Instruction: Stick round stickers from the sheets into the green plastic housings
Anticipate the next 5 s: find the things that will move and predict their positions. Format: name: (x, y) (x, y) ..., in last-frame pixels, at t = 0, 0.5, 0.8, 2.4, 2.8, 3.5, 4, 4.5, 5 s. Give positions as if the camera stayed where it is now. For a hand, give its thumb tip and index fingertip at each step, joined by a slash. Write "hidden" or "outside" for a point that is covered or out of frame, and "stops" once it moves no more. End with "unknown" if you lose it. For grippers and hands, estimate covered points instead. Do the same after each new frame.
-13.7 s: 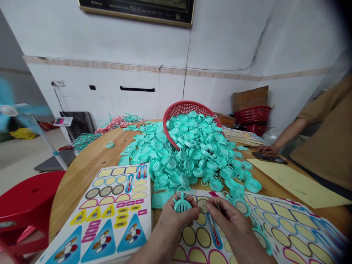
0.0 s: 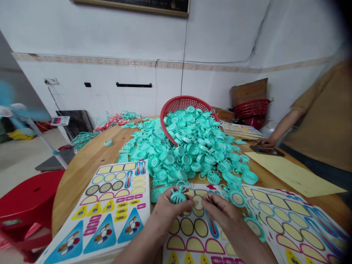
green round plastic housing: (178, 197) (179, 197) (178, 197) (177, 199) (183, 200) (192, 203) stops
round cream dial sticker: (198, 202) (195, 206) (195, 205) (197, 201) (203, 195) (196, 203) stops
left hand: (195, 202)/(187, 191) (196, 203)/(187, 193) (194, 201)/(186, 193) (195, 198)/(186, 194) (179, 183)/(189, 188) (187, 189)/(195, 192) (188, 191)/(195, 194) stops
right hand: (201, 199)/(206, 208) (198, 202)/(203, 211) (197, 201)/(201, 210) (203, 200)/(209, 207) (206, 193)/(209, 199) (200, 200)/(202, 209) stops

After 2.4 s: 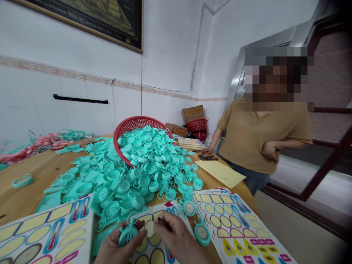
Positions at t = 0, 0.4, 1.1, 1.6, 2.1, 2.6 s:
green round plastic housing: (128, 235) (135, 235) (145, 234) stops
round cream dial sticker: (150, 229) (155, 219) (148, 232) stops
left hand: (148, 226)/(141, 223) (130, 214)/(143, 216) (138, 219)/(148, 219) (140, 221)/(149, 220) stops
right hand: (156, 225)/(161, 231) (158, 216)/(162, 221) (151, 227)/(155, 236) stops

